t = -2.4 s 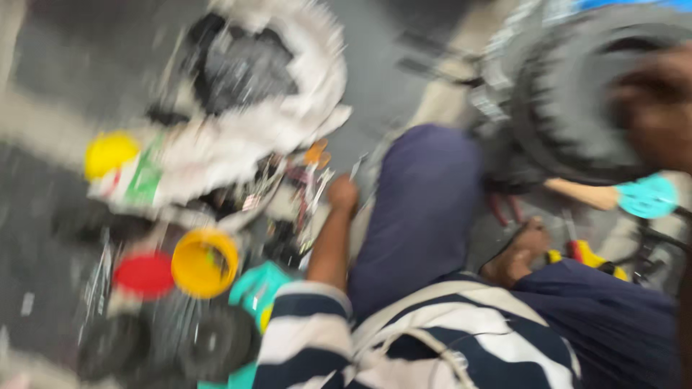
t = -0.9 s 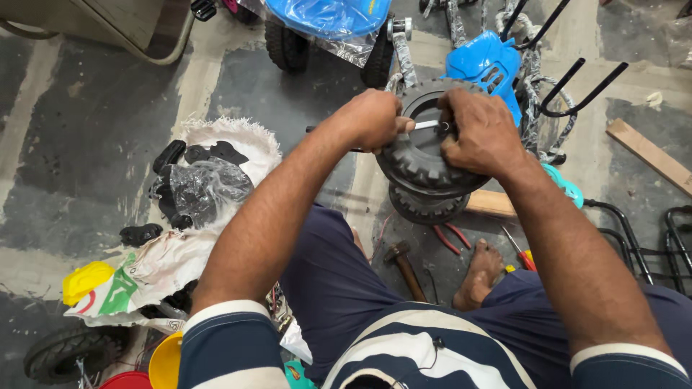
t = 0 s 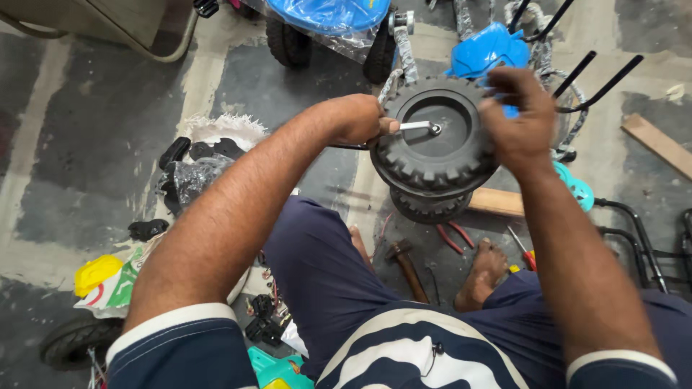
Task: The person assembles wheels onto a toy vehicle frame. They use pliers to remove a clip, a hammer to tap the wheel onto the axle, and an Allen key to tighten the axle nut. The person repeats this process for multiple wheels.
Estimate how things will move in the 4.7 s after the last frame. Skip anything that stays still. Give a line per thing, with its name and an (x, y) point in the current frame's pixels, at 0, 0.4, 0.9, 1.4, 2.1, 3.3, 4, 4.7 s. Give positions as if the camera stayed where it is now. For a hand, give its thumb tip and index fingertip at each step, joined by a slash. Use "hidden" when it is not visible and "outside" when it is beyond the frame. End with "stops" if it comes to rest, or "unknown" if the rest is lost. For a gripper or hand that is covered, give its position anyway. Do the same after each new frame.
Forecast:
small silver wrench: (417, 126) (404, 135) (411, 119) (413, 117) (413, 115) (412, 116) hidden hidden
wooden-handled hammer: (409, 270) (409, 270) (408, 251) (417, 245) (470, 54) (439, 61) (430, 61) (441, 65)
left hand: (399, 127)/(374, 136) (385, 141)/(361, 152) (392, 124)/(370, 130) (397, 122)/(373, 125) (399, 119)/(377, 124) (399, 121)/(377, 125) (278, 220)/(277, 233) (421, 141)/(403, 90)
right hand: (488, 99)/(491, 80) (433, 257)/(445, 254) (404, 262)/(403, 252) (451, 268)/(441, 241) (491, 104)/(490, 49) (441, 111)/(467, 60) (441, 118)/(465, 69) (437, 125)/(458, 75)

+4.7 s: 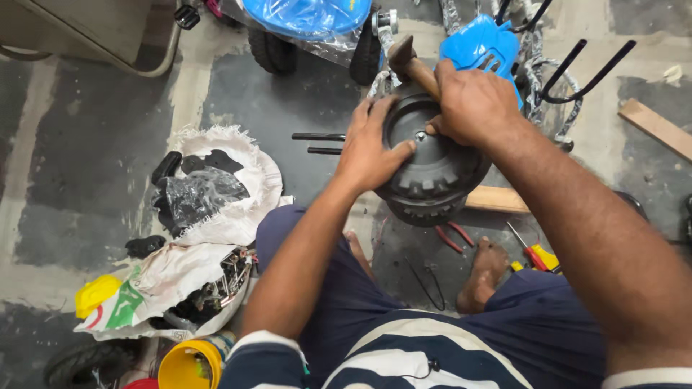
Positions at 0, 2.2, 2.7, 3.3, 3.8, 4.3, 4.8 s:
wooden-handled hammer: (422, 73) (432, 272) (411, 275) (420, 259) stops
left hand: (412, 146)/(392, 95) (407, 141)/(390, 139) (411, 146)/(403, 97) (427, 136)/(419, 89) (431, 132)/(423, 89) stops
right hand: (429, 129)/(448, 76) (436, 277)/(417, 273) (416, 256)/(418, 251) (450, 264)/(442, 255) (462, 139)/(454, 126) (458, 130)/(457, 117) (447, 133)/(453, 124)

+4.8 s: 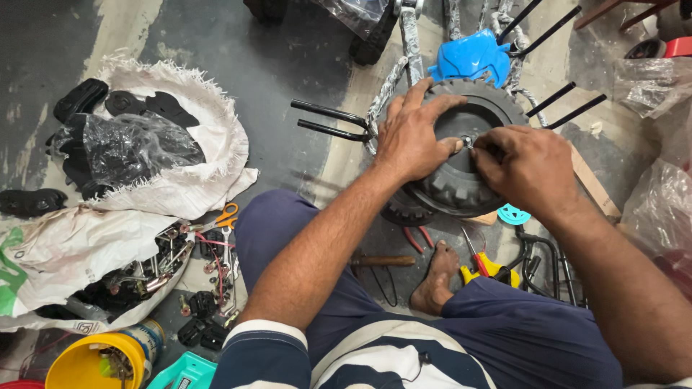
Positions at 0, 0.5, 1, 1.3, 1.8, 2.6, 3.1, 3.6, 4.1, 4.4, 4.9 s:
left hand: (457, 149)/(462, 102) (460, 149)/(463, 102) (458, 150)/(464, 104) (459, 150)/(464, 104) (460, 152)/(466, 104) (461, 152)/(468, 105) (463, 152)/(470, 106) (465, 152)/(471, 107) (461, 141)/(475, 104) (460, 132)/(475, 105) (462, 135)/(477, 105)
right hand: (475, 154)/(481, 146) (473, 152)/(483, 146) (479, 165)/(474, 156) (482, 163)/(481, 156) (478, 166)/(478, 151) (478, 159)/(482, 150) (476, 156)/(490, 156) (477, 156)/(492, 156) (474, 156)/(488, 153) stops

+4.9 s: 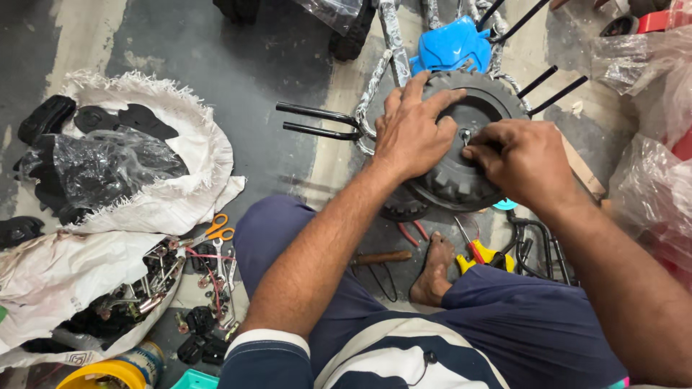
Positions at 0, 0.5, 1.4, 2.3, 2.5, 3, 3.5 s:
left hand: (448, 125)/(460, 93) (448, 129)/(465, 92) (447, 131)/(465, 92) (446, 134)/(464, 98) (446, 133)/(466, 98) (447, 132)/(465, 96) (454, 143)/(452, 91)

